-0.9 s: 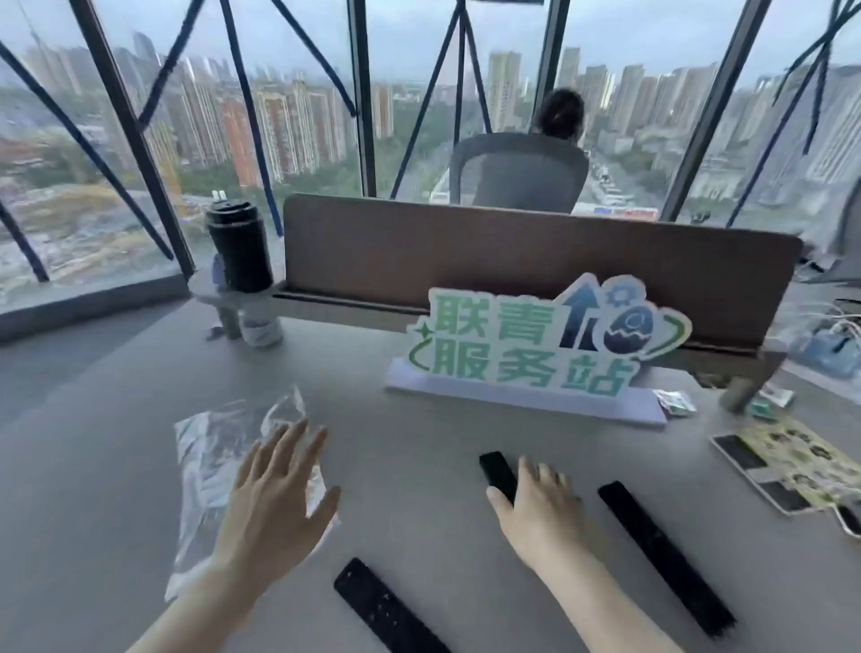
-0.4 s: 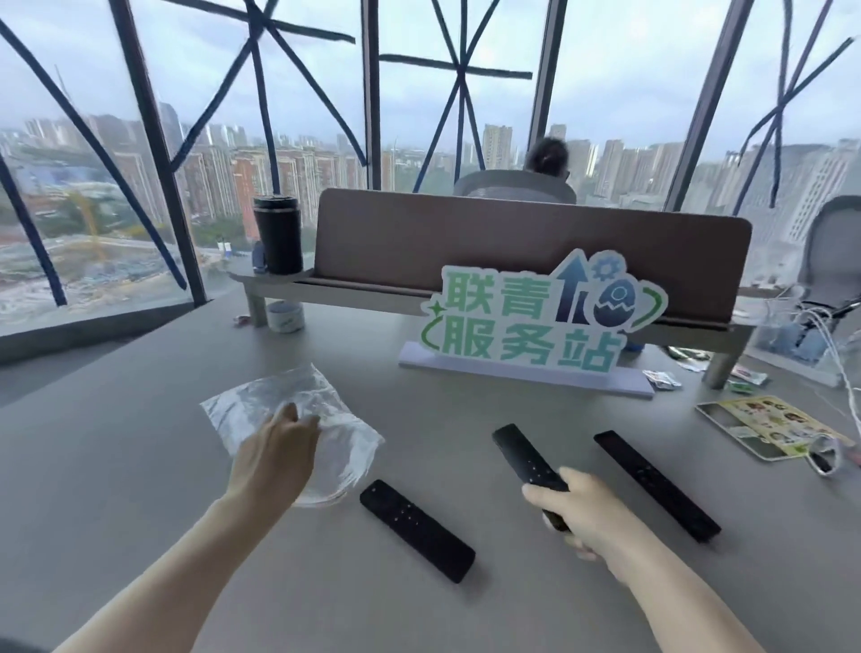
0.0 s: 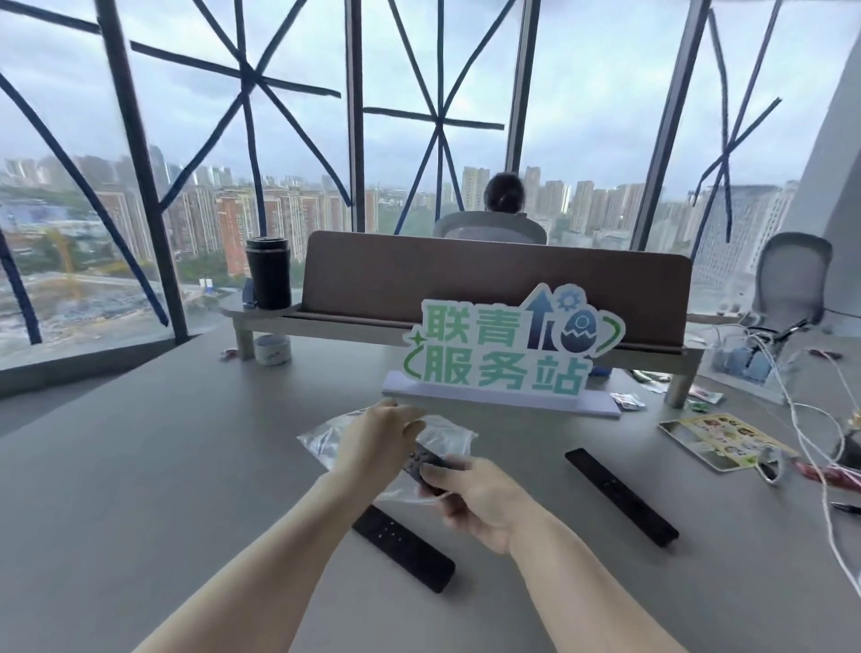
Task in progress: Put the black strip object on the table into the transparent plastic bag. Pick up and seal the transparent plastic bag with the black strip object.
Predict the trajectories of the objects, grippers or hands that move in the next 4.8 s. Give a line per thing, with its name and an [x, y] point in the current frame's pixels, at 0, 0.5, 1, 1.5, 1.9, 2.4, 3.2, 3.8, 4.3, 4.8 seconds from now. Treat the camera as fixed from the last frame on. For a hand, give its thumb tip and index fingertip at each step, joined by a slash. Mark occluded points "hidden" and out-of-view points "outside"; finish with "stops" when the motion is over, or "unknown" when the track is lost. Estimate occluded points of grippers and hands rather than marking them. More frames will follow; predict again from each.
transparent plastic zip bag: [390, 451] [379, 469] [394, 466] [392, 478] [400, 487] [396, 484] [399, 479] [512, 491] [576, 507] [583, 511]
black remote control: [424, 467] [385, 476] hidden hidden hidden hidden hidden hidden hidden hidden
black remote control: [401, 545] [402, 549] [532, 522] hidden hidden hidden hidden hidden hidden hidden
long black remote control: [620, 495] [620, 495] [620, 495] [616, 489] [616, 496] [451, 526] [392, 467] [441, 521] [490, 514] [496, 515]
left hand: [419, 417]/[425, 413] [391, 432]/[401, 430] [432, 439]/[441, 431] [426, 456]/[437, 449] [429, 483]/[439, 469] [432, 472]/[440, 462] [338, 493]/[361, 473] [414, 377]/[418, 356] [493, 364]/[491, 365] [520, 356]/[519, 363]
right hand: [420, 476]/[418, 478] [414, 571]/[444, 559] [568, 536]/[590, 553] [612, 510]/[597, 496] [637, 524]/[646, 540] [484, 535]/[475, 555] [493, 471]/[473, 467] [567, 329]/[557, 343] [567, 353]/[571, 330] [534, 352]/[538, 363]

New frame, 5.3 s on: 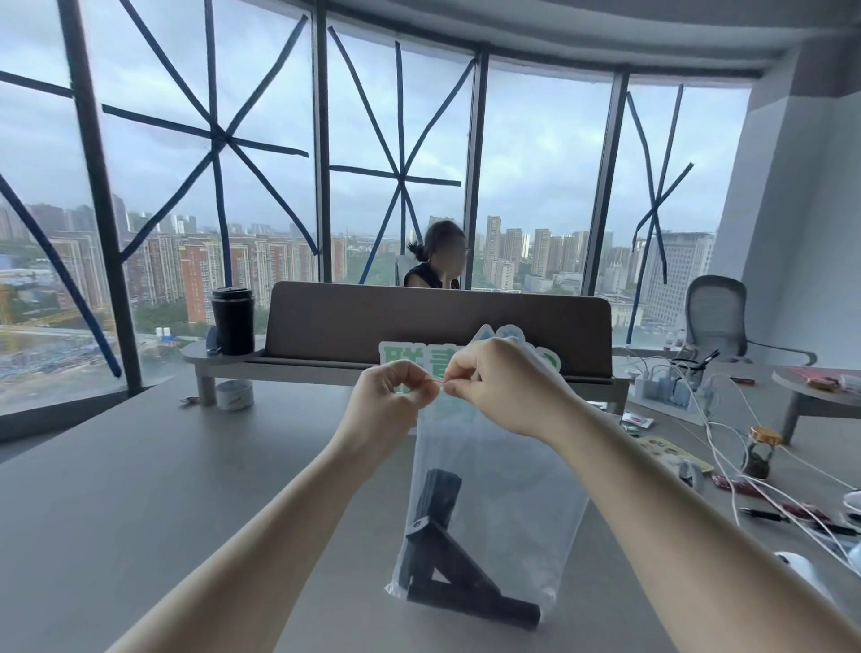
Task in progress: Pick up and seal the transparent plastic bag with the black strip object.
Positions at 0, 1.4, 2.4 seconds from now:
transparent plastic zip bag: [490, 509] [389, 478] [248, 416]
long black remote control: [430, 525] [331, 506] hidden
left hand: [436, 382]/[435, 396] [316, 363]/[316, 371] [184, 398]/[188, 396]
right hand: [442, 382]/[442, 389] [481, 378]/[490, 393] [296, 407]/[303, 420]

